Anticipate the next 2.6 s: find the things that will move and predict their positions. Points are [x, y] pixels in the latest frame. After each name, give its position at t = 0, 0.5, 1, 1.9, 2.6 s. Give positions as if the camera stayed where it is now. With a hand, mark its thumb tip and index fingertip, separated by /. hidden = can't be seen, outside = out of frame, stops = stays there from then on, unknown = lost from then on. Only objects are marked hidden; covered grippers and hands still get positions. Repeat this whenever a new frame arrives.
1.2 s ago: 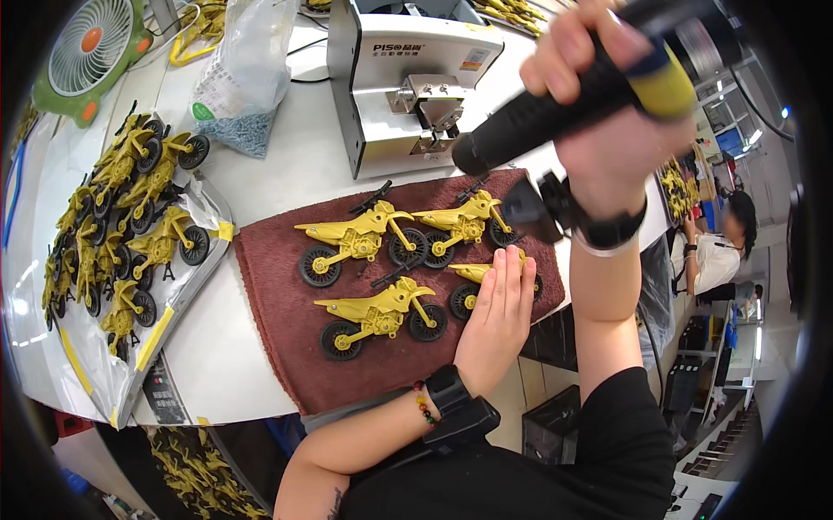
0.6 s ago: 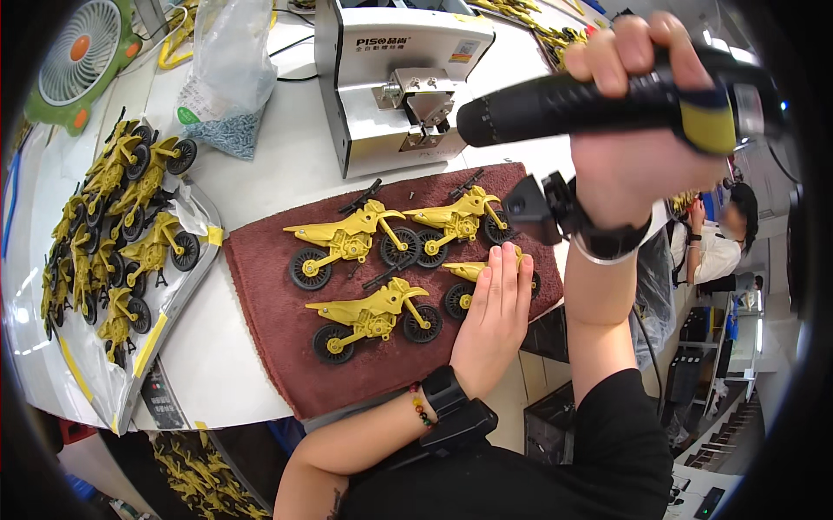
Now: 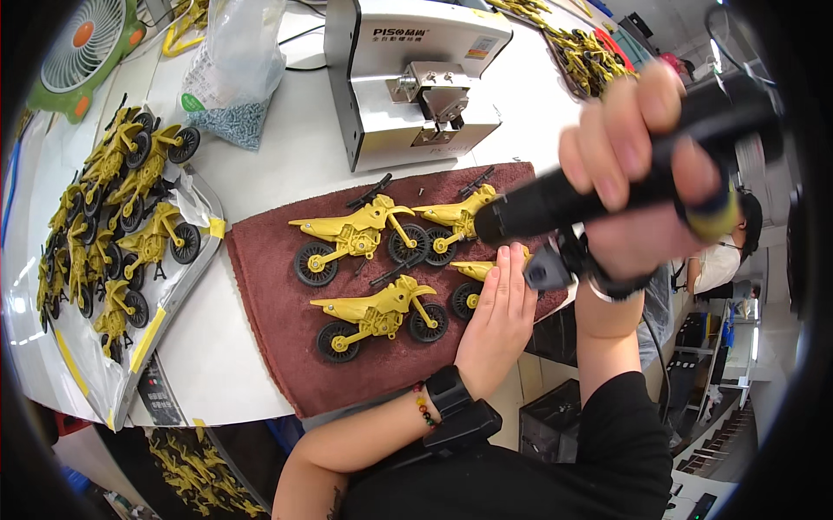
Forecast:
black electric screwdriver: [625, 169] [623, 225] [628, 228] [588, 254] [587, 257]
yellow toy motorcycle: [358, 233] [358, 233] [358, 233] [372, 229] [413, 234]
yellow toy motorcycle: [380, 311] [380, 311] [380, 311] [382, 308] [421, 286]
left hand: [519, 308]/[523, 261] [517, 320]/[523, 273] [515, 319]/[523, 272] [373, 340]/[360, 275] [404, 316]/[404, 264]
right hand: [702, 170]/[660, 119] [647, 261]/[632, 200] [636, 260]/[622, 203] [634, 238]/[625, 232] [634, 244]/[623, 234]

